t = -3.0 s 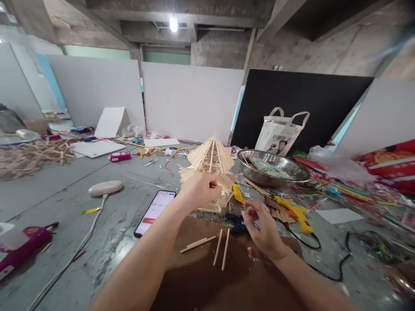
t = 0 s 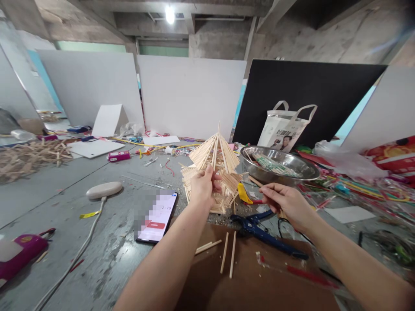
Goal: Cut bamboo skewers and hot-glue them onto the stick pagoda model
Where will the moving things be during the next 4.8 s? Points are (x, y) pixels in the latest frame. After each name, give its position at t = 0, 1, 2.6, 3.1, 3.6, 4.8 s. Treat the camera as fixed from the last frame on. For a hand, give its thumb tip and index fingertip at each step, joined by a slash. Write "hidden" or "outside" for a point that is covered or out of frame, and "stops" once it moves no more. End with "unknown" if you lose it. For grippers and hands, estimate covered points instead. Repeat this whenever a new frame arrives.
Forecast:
yellow hot glue gun: (310, 208) (310, 208) (302, 210) (306, 194) (311, 167) (238, 161)
right hand: (261, 187)/(261, 193) (258, 190)/(258, 196) (299, 200)/(305, 204) unknown

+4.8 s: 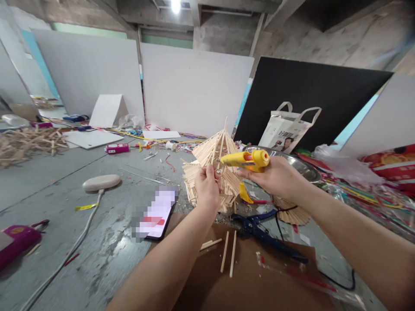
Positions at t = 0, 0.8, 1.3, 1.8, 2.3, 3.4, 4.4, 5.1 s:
yellow hot glue gun: (248, 160) (252, 156) (249, 158) (250, 153) (252, 151) (263, 149) (258, 149) (253, 142)
left hand: (209, 164)/(213, 172) (210, 164)/(216, 172) (210, 163)/(215, 172) (210, 162)/(216, 172) (211, 161)/(216, 173) (215, 164)/(217, 174) stops
right hand: (240, 172)/(243, 171) (241, 168)/(237, 160) (238, 169)/(237, 163) (239, 163)/(235, 157) (240, 161)/(238, 157) (250, 159)/(247, 153) (244, 156)/(242, 151) (241, 151)/(245, 157)

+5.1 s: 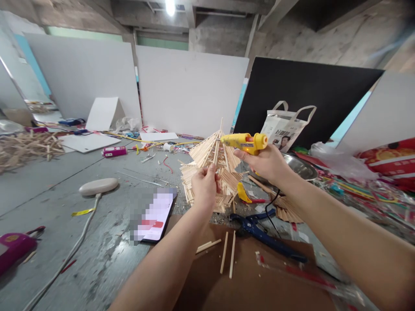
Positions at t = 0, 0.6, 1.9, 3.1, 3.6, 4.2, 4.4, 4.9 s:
yellow hot glue gun: (247, 143) (248, 142) (251, 148) (250, 156) (250, 155) (250, 164) (252, 163) (244, 115)
right hand: (236, 151)/(240, 157) (237, 151)/(240, 157) (239, 156)/(237, 153) (238, 167)/(237, 160) (238, 165)/(236, 158) (239, 174)/(236, 166) (240, 173)/(239, 169) (237, 117)/(234, 121)

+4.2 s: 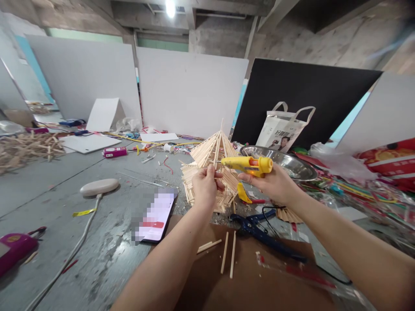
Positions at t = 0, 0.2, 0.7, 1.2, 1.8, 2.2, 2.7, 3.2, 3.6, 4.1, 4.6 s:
yellow hot glue gun: (250, 165) (252, 164) (244, 116) (231, 118) (232, 118) (300, 143) (286, 201) (286, 203) (286, 203) (293, 201) (291, 202)
short cut bamboo skewer: (205, 245) (205, 245) (205, 245) (205, 245) (205, 245) (205, 245) (205, 245) (208, 246) (210, 240) (227, 181) (218, 203)
left hand: (213, 164)/(217, 171) (213, 165)/(217, 170) (212, 168)/(219, 169) (212, 167)/(220, 167) (213, 166)/(221, 168) (215, 171)/(219, 174) (223, 227)/(221, 231) (202, 252)/(199, 248) (202, 240)/(202, 244) (235, 191)/(227, 191) (222, 203)/(219, 215)
right hand: (239, 174)/(237, 167) (240, 174)/(240, 170) (237, 119)/(234, 122) (228, 116)/(222, 124) (227, 119)/(223, 126) (287, 148)/(281, 149) (274, 205)/(269, 203) (272, 207)/(268, 206) (274, 206)/(268, 204) (280, 204)/(274, 203) (278, 204)/(272, 202)

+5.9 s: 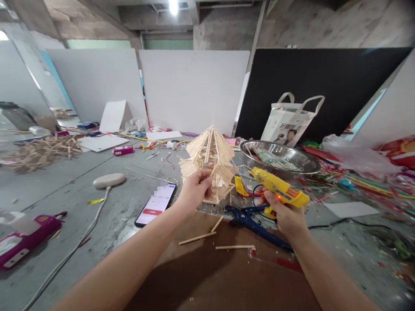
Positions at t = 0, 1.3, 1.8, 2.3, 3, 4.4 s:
yellow hot glue gun: (278, 189) (276, 190) (275, 190) (273, 190) (273, 190) (258, 165)
cut bamboo skewer: (213, 170) (212, 150) stops
left hand: (215, 177)/(213, 179) (215, 162)/(212, 168) (213, 161)/(209, 168) (213, 161)/(209, 168) stops
right hand: (265, 191)/(262, 190) (262, 193)/(258, 192) (260, 193)/(258, 193) (260, 192)/(257, 192) (260, 193)/(257, 192) (245, 173)/(246, 173)

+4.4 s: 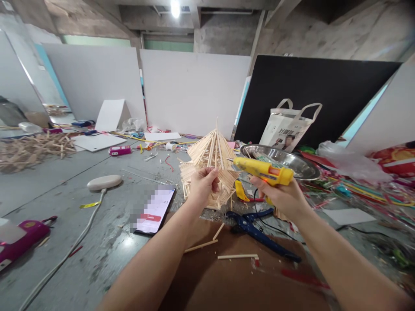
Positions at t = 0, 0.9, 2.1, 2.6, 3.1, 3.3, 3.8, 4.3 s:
yellow hot glue gun: (265, 172) (240, 166) (239, 164) (243, 167) (247, 168) (247, 166) (246, 166) (246, 154)
right hand: (251, 180)/(251, 180) (231, 174)/(231, 172) (231, 172)/(232, 171) (234, 175)/(232, 172) (237, 177)/(235, 172) (237, 176)/(235, 170) (237, 175)/(234, 169) (237, 163)/(234, 156)

